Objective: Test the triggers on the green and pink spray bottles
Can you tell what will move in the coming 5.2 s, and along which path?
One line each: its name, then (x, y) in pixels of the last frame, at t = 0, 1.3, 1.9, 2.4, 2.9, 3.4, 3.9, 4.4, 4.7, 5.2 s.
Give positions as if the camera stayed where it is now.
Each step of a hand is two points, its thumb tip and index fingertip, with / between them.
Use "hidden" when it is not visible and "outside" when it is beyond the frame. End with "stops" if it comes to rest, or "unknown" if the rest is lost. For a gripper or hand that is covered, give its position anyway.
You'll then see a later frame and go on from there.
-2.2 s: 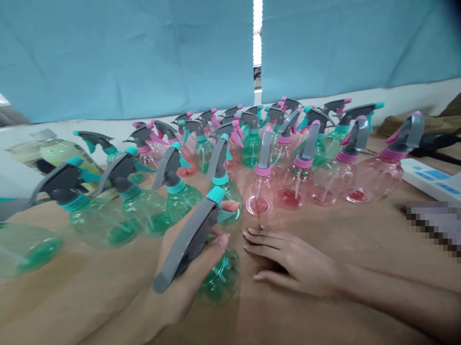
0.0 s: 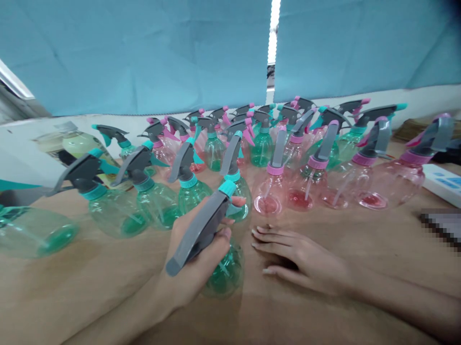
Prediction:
left hand: (230, 232)/(242, 205) (230, 232)/(242, 207) (227, 227)/(236, 210) (224, 225)/(232, 224) (226, 227)/(239, 217) (228, 225)/(238, 204) (228, 227)/(241, 200) (225, 226)/(237, 195) (226, 229)/(240, 200) (225, 233)/(239, 218)

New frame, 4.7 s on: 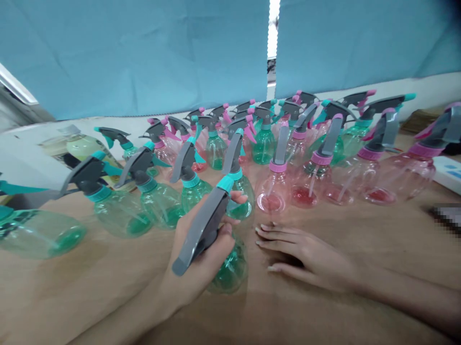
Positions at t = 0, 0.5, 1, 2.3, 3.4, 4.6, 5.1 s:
left hand: (230, 228)/(242, 198) (228, 232)/(243, 217) (225, 235)/(237, 228) (230, 216)/(236, 196) (230, 218)/(236, 200) (224, 231)/(234, 225) (235, 218)/(240, 192)

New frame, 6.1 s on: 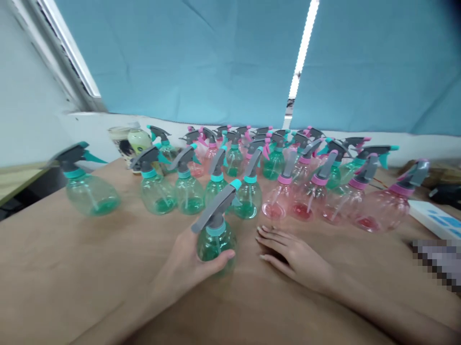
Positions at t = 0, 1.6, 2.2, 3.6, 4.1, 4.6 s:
green spray bottle with grey and teal trigger head: (216, 236) (120, 191) (119, 184) stops
green spray bottle with grey and teal trigger head: (154, 185) (154, 185) (154, 185) (224, 239) (239, 227) (238, 227)
left hand: (227, 248)/(219, 221) (128, 193)/(119, 182) (111, 203)/(104, 191) (236, 220)/(248, 202) (251, 212)/(267, 195) (252, 213)/(263, 198)
right hand: (264, 258)/(255, 240) (134, 202)/(161, 177) (134, 205)/(155, 192) (251, 280)/(248, 241) (267, 264)/(257, 238) (269, 257)/(259, 237)

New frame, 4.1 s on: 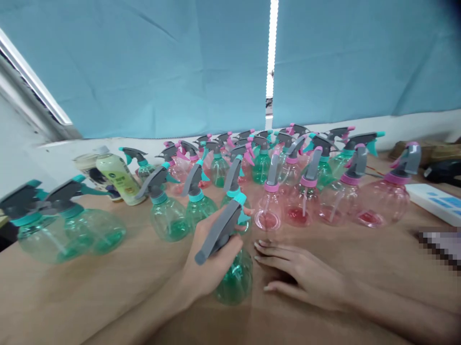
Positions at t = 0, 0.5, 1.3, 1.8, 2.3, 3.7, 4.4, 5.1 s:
left hand: (236, 238)/(252, 213) (237, 239)/(249, 217) (235, 236)/(247, 224) (231, 241)/(246, 226) (240, 230)/(248, 215) (238, 228)/(245, 215) (237, 229)/(245, 216) (236, 234)/(246, 224)
right hand: (267, 292)/(254, 258) (269, 282)/(256, 256) (271, 280)/(255, 257) stops

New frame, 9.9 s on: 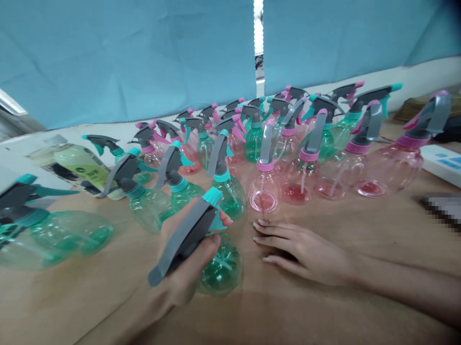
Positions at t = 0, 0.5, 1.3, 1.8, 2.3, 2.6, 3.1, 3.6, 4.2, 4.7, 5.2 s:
green spray bottle with grey and teal trigger head: (205, 248) (207, 242) stops
left hand: (224, 230)/(230, 221) (224, 221)/(236, 211) (226, 221)/(234, 218) (224, 218)/(233, 208) (224, 222)/(232, 203) (221, 223)/(228, 202) (222, 223)/(229, 210) (222, 223)/(225, 216) (223, 222)/(228, 213) (223, 219)/(229, 208) (223, 221)/(228, 218)

